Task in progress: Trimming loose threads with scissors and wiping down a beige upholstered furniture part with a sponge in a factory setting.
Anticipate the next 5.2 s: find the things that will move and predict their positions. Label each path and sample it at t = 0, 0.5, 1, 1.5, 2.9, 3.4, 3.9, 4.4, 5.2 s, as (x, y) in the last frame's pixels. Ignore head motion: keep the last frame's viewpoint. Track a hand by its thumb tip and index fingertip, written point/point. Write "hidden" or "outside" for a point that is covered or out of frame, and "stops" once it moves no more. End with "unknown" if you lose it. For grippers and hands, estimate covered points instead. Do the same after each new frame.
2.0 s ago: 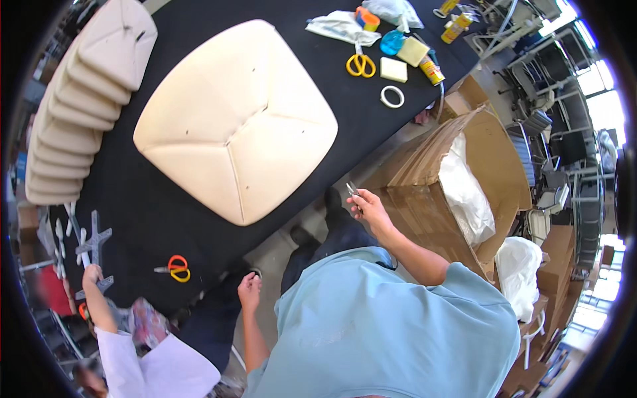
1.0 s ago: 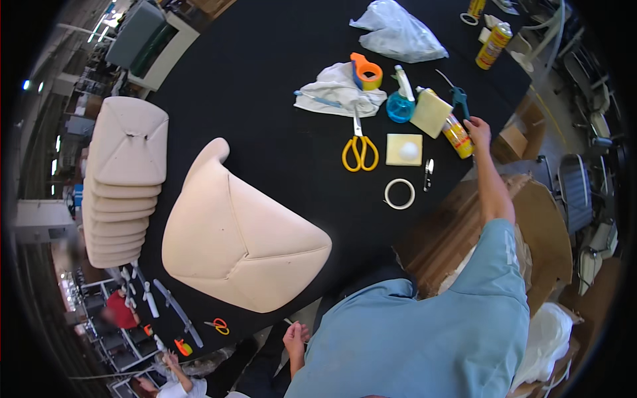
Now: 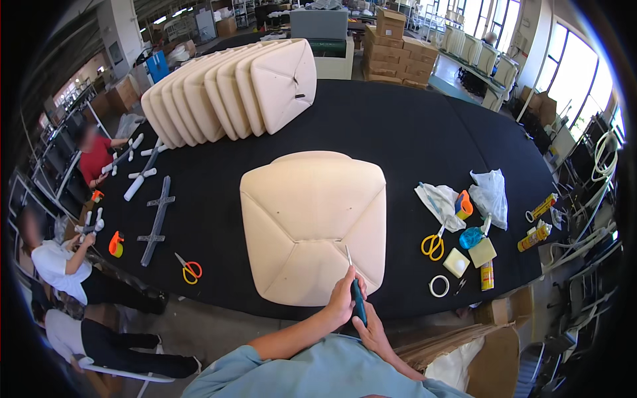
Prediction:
teal air blow gun: (357, 297) (352, 310) (392, 315) (364, 285) (414, 182) (373, 160) (384, 179) (408, 262) (325, 300)
left hand: (349, 267)/(360, 285) (307, 290)/(297, 264) (320, 324)/(331, 304) (289, 271)/(274, 246) (326, 184)/(323, 165) (275, 175)/(271, 180) (319, 168)/(316, 171) (337, 264)/(353, 247) (270, 265)/(267, 267)
right hand: (354, 319)/(358, 302) (357, 320)/(354, 318) (394, 329)/(389, 335) (373, 298)/(375, 305) (426, 187)/(423, 198) (377, 163)/(378, 174) (397, 188)/(405, 200) (419, 270)/(409, 282) (334, 308)/(330, 311)

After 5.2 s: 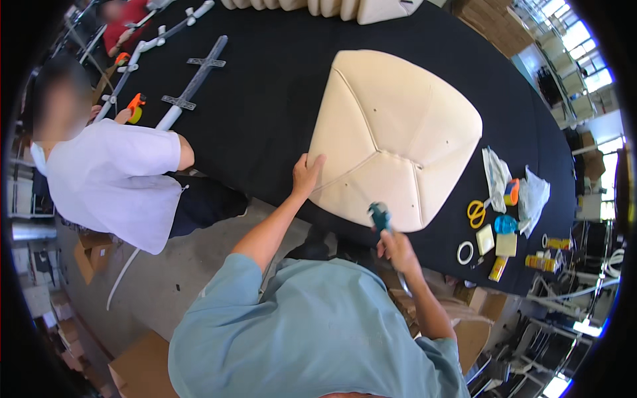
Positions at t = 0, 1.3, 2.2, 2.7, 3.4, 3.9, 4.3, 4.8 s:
teal air blow gun: (381, 219) (428, 256) (396, 257) (417, 257) (510, 278) (512, 258) stops
left hand: (323, 157)/(316, 157) (397, 202)/(410, 184) (358, 190)/(357, 162) (378, 218)/(393, 196) (397, 234)/(401, 225) (470, 242)/(473, 234) (474, 234)/(471, 231) (484, 234)/(481, 232)
right hand: (384, 230)/(375, 230) (424, 266)/(409, 262) (394, 269)/(390, 266) (410, 267)/(403, 266) (509, 278)/(503, 277) (499, 265)/(505, 265) (497, 270)/(503, 267) (505, 256)/(512, 256)

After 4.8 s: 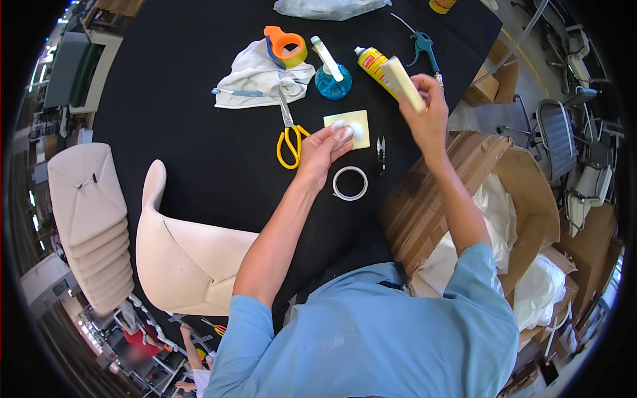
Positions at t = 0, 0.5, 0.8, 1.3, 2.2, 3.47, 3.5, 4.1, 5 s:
beige upholstered chair seat: (191, 261) (191, 261) (191, 261) (191, 261) (191, 261) (191, 261) (191, 261) (206, 256) (202, 259)
large pale yellow sponge: (404, 85) (313, 162) (289, 204) (249, 268) (279, 271) (292, 296) (289, 294) (259, 265) (286, 232)
left hand: (342, 132)/(343, 124) (309, 162)/(320, 150) (249, 199)/(285, 172) (259, 306)/(237, 261) (221, 299)/(237, 265) (213, 340)/(223, 335) (211, 338)/(220, 329) (189, 308)/(194, 282) (144, 295)/(131, 281)
right hand: (399, 98)/(408, 80) (318, 187)/(308, 161) (299, 223)/(281, 205) (264, 263)/(259, 241) (290, 270)/(282, 257) (299, 298)/(296, 284) (296, 298)/(293, 283) (263, 276)/(248, 267) (283, 242)/(280, 228)

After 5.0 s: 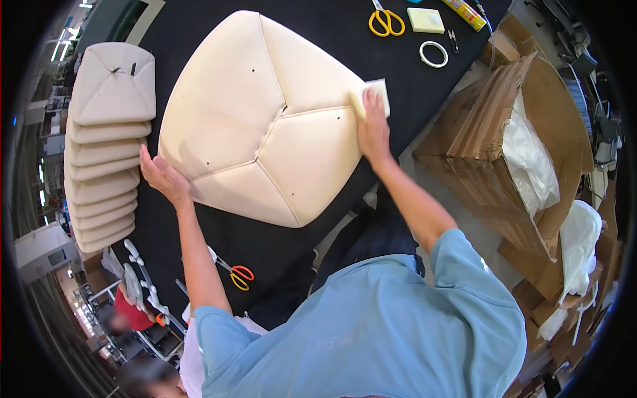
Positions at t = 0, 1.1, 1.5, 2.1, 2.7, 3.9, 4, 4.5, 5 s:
beige upholstered chair seat: (261, 119) (259, 120) (257, 122) (258, 124) (253, 135) (262, 129) stops
large pale yellow sponge: (370, 99) (350, 141) (257, 86) (211, 143) (233, 88) (298, 92) (321, 55) (259, 128) (205, 188)
left hand: (156, 157)/(143, 146) (165, 159)/(148, 148) (168, 154)/(151, 146) (170, 162)/(151, 149) (188, 189)/(167, 176) (303, 271)/(297, 267) (307, 269)/(304, 265) (318, 252)/(318, 247) (352, 263)/(352, 256)
right hand: (362, 117)/(365, 93) (349, 160)/(336, 137) (270, 109)/(239, 95) (225, 150)/(200, 148) (250, 97)/(211, 89) (319, 95)/(287, 97) (334, 70)/(303, 52) (282, 133)/(244, 135) (221, 194)/(209, 197)

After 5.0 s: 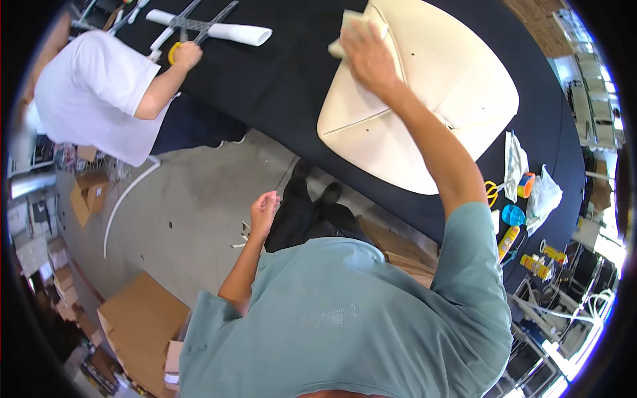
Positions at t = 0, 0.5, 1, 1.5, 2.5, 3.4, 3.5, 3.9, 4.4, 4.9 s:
large pale yellow sponge: (356, 35) (394, 117) (356, 119) (330, 132) (405, 123) (314, 145) (287, 132) (364, 145) (391, 123) (404, 29)
left hand: (272, 194)/(276, 192) (254, 218)/(259, 217) (248, 207)/(252, 208) (241, 238)/(241, 236) (218, 194)/(230, 191) (217, 196)/(221, 199) (213, 187)/(217, 192) (228, 182)/(233, 187) (307, 101)/(317, 102) (311, 95)/(335, 111)
right hand: (351, 52)/(344, 37) (400, 131)/(385, 112) (358, 134)/(344, 115) (325, 149)/(316, 129) (396, 138)/(405, 115) (301, 147)/(317, 138) (283, 142)/(296, 127) (351, 161)/(359, 138) (389, 150)/(378, 127) (413, 52)/(392, 34)

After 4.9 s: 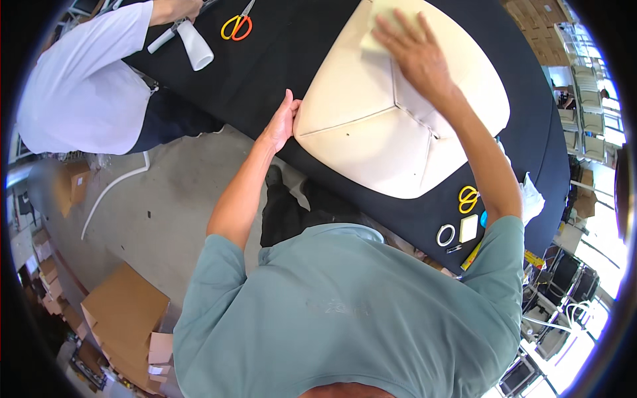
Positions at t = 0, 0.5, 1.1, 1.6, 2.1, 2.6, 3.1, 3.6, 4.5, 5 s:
beige upholstered chair seat: (403, 99) (406, 106) (429, 94) (454, 103) (466, 113) (466, 123) (461, 133) (468, 138) (473, 131) (462, 113)
large pale yellow sponge: (391, 25) (385, 3) (448, 79) (488, 103) (541, 44) (359, 151) (383, 193) (376, 123) (435, 142) (499, 130)
left hand: (287, 89)/(313, 105) (265, 126)/(315, 109) (292, 76)/(335, 69) (358, 85)/(367, 86) (345, 77)/(395, 82) (321, 51)/(405, 66) (416, 83)/(420, 86) (378, 38)/(427, 75) (381, 82)/(373, 69) (319, 67)/(322, 61)
right hand: (398, 49)/(377, 29) (384, 24)/(367, 0) (446, 104)/(433, 74) (460, 126)/(483, 98) (523, 56)/(536, 37) (359, 176)/(349, 150) (381, 211)/(382, 193) (368, 145)/(379, 116) (419, 149)/(446, 140) (491, 130)/(504, 132)

